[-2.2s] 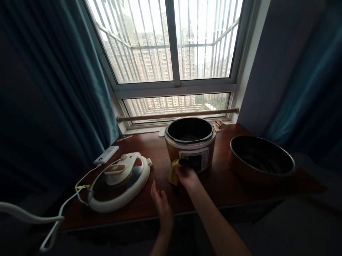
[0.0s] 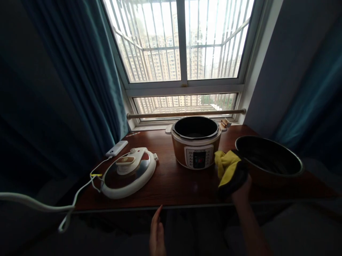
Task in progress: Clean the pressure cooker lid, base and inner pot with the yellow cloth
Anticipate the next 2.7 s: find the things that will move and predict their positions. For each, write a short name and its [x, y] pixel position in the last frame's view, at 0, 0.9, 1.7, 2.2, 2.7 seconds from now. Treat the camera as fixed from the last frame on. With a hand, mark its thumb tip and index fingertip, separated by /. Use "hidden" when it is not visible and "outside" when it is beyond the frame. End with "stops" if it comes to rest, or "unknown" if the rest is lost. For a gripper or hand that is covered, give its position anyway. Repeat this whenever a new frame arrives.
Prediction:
yellow cloth with black edge: [230, 171] [196, 186] stops
left hand: [159, 221]/[160, 208] [180, 204]/[190, 194] [187, 211]/[191, 191] [189, 204]/[191, 188] [187, 191]/[189, 178]
right hand: [226, 166]/[225, 162] [217, 190]/[219, 178] [209, 190]/[208, 179] [205, 189]/[207, 177] [208, 186]/[210, 176]

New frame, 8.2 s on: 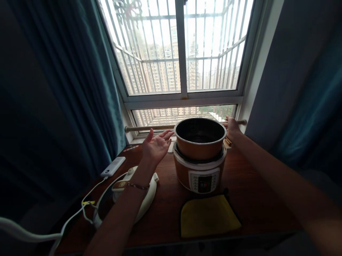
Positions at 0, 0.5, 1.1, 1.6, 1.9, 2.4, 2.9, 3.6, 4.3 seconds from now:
copper-colored inner pot with black interior: [200, 138] [200, 142] [199, 145] stops
left hand: [155, 129]/[170, 128] [159, 136]/[172, 135] [161, 142]/[173, 141] [161, 142]/[173, 143] [164, 146]/[174, 146] [149, 207]/[147, 209] [152, 210]/[151, 222] [159, 229]/[159, 238] [126, 188]/[111, 192]
right hand: [226, 116]/[226, 119] [224, 123]/[223, 125] [222, 125]/[222, 130] [219, 125]/[217, 132] unknown

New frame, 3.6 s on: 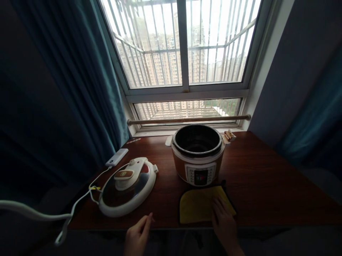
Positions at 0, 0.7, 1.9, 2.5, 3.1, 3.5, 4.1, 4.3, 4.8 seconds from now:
yellow cloth with black edge: [206, 204] [206, 204] [206, 204] [206, 204] [215, 198] [216, 189] [217, 167] [216, 164] [205, 148]
white-rimmed pressure cooker lid: [128, 186] [128, 186] hidden [127, 193] [135, 195] [156, 193] [184, 202] [182, 201] [171, 198]
left hand: [154, 215]/[155, 223] [126, 177]/[113, 180] unknown
right hand: [214, 212]/[210, 201] [211, 212]/[210, 201] [212, 213]/[210, 201] [212, 212]/[210, 201] [204, 198]/[201, 196] unknown

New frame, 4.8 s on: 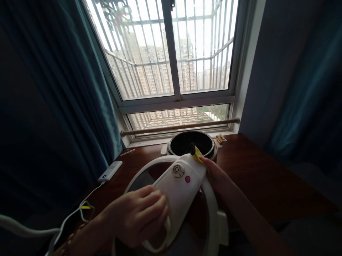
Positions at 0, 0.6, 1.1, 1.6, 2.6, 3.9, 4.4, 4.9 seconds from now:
yellow cloth with black edge: [198, 154] [216, 211] [209, 214] stops
white-rimmed pressure cooker lid: [169, 206] [165, 164] [183, 143] [191, 145] stops
left hand: [160, 217]/[169, 213] [167, 148]/[163, 138] [190, 133]/[185, 127] [198, 135]/[194, 129] [198, 136]/[194, 131] [198, 135]/[194, 131] [196, 137]/[195, 133] [198, 137]/[198, 131]
right hand: [198, 158]/[192, 162] [204, 221]/[203, 207] [219, 131]/[215, 126] [216, 137]/[211, 134] [214, 137]/[211, 135] [222, 135]/[219, 132] stops

